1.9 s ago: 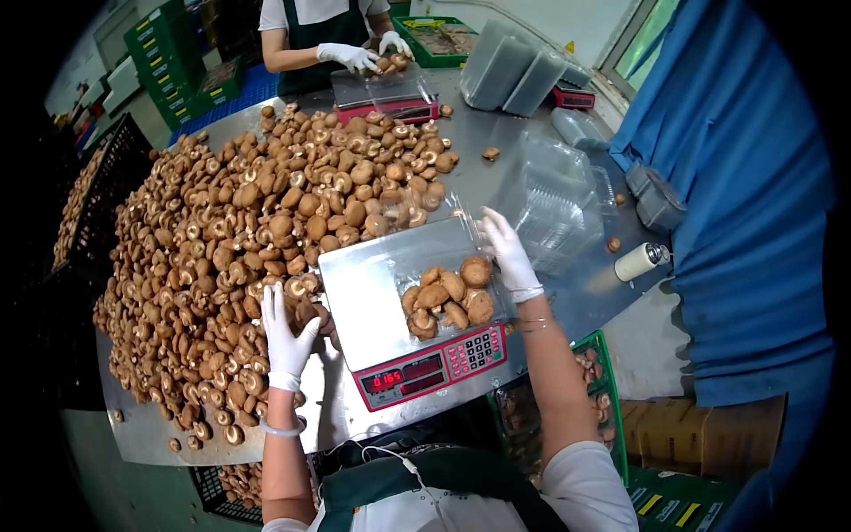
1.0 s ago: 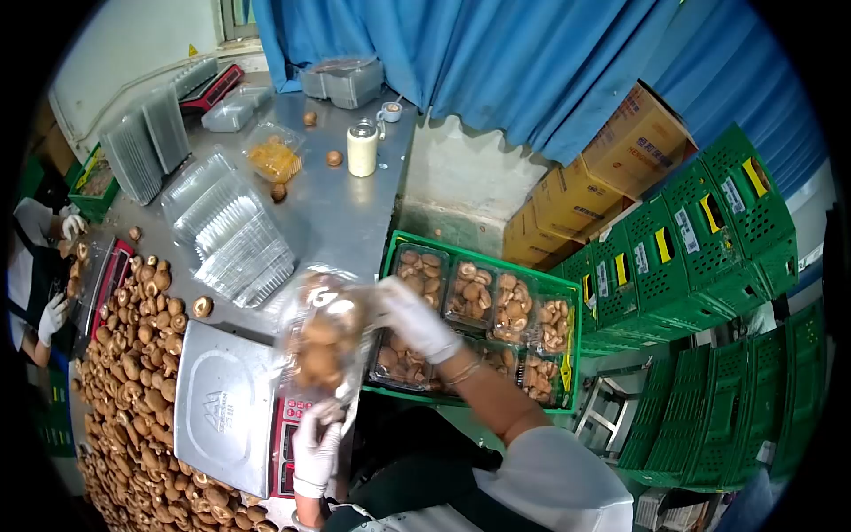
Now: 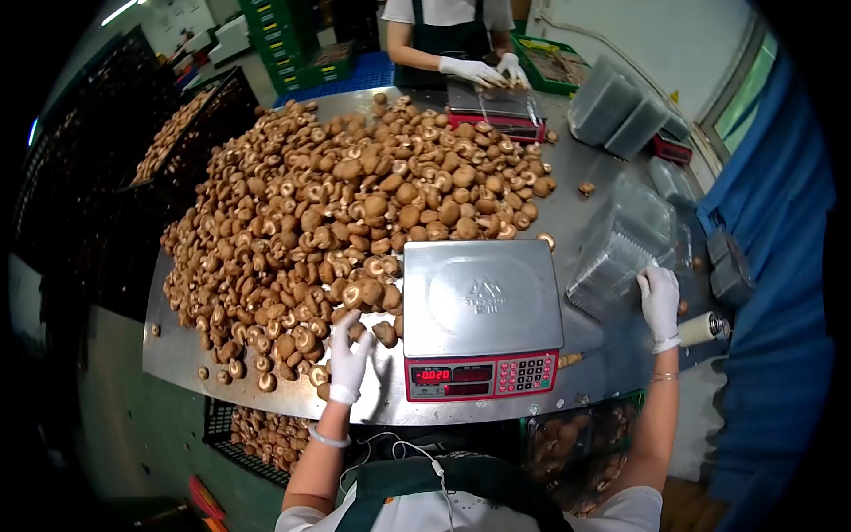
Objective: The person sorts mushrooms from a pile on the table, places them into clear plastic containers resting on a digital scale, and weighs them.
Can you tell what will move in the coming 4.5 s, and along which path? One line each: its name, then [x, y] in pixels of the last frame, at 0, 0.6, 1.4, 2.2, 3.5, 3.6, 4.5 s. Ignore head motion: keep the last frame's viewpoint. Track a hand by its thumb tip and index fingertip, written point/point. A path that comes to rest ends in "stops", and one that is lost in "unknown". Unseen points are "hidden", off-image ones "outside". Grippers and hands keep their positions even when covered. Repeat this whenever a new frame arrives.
clear plastic clamshell container: hidden [683, 228] [478, 296] [485, 310] stops
pair of brown mushrooms: [355, 331] [342, 294] [475, 320] [469, 320] stops
handful of brown mushrooms: hidden hidden hidden [317, 318] [299, 376] [295, 369] [281, 366]
left hand: [372, 336]/[361, 316] [321, 276]/[337, 273] [449, 339]/[446, 307] [300, 313]/[320, 308] [297, 350]/[321, 355] [290, 347]/[314, 350] [259, 350]/[300, 343]
right hand: [639, 277]/[642, 278] [690, 254]/[683, 257] [475, 354]/[485, 351] [354, 296]/[362, 272] [296, 369]/[299, 363] [297, 374]/[301, 374] [304, 327]/[309, 314]

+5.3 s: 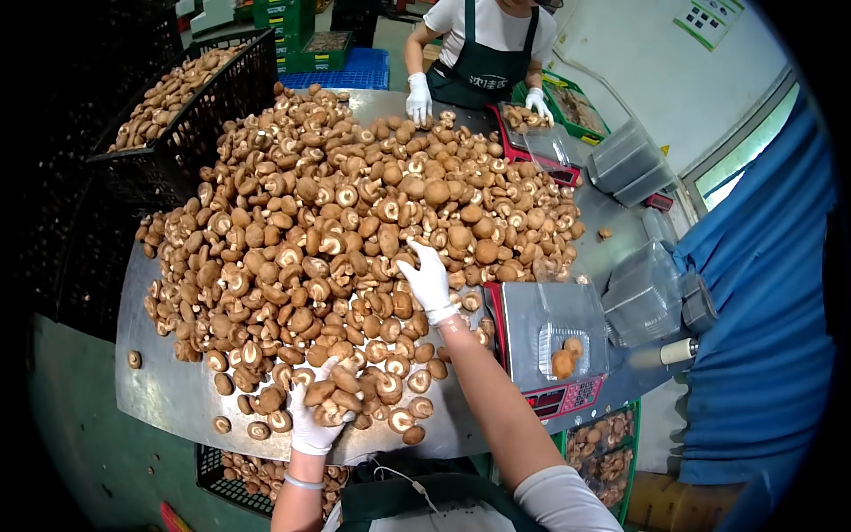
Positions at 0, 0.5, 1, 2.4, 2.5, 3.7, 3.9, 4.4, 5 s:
handful of brown mushrooms: [334, 396] [329, 387] [334, 378] [595, 353] [594, 351] [592, 343] [591, 340] [578, 345] [590, 350]
left hand: [292, 378]/[328, 360] [292, 369]/[328, 354] [297, 360]/[336, 347] [590, 361]/[591, 328] [589, 362]/[589, 332] [588, 350]/[602, 319] [579, 339]/[582, 313] [580, 331]/[577, 306] [554, 369]/[543, 333]
right hand: [403, 264]/[411, 245] [460, 232]/[462, 225] [454, 197]/[446, 171] [590, 365]/[604, 324] [588, 369]/[599, 330] [595, 343]/[593, 327] [599, 337]/[594, 327] [577, 340]/[580, 331] [623, 336]/[622, 324]

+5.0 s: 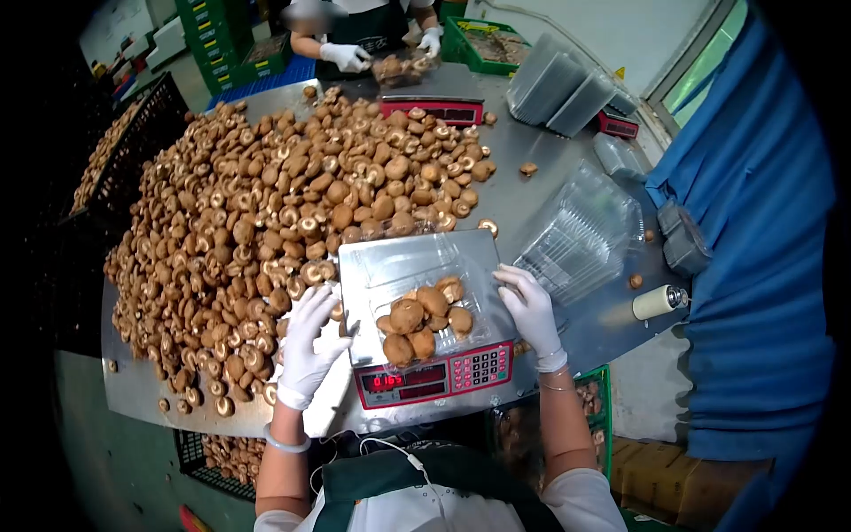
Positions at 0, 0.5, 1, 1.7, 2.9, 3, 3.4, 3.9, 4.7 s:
clear plastic clamshell container: [424, 315] [430, 319] [427, 320] [424, 319] [477, 374] [502, 410] outside [588, 464] hidden
left hand: [355, 341]/[336, 298] [422, 352]/[426, 309] [365, 355]/[354, 327] [381, 362]/[374, 357] [423, 374]/[429, 357] [441, 420]/[457, 403] [412, 385]/[421, 382] [376, 368]/[391, 366] [325, 372]/[338, 365]
right hand: [499, 293]/[497, 277] [445, 347]/[437, 313] [489, 276]/[494, 250] [478, 342]/[473, 352] [508, 391]/[521, 368] [536, 422]/[541, 402] outside [606, 443]/[616, 438] [591, 254]/[593, 258]

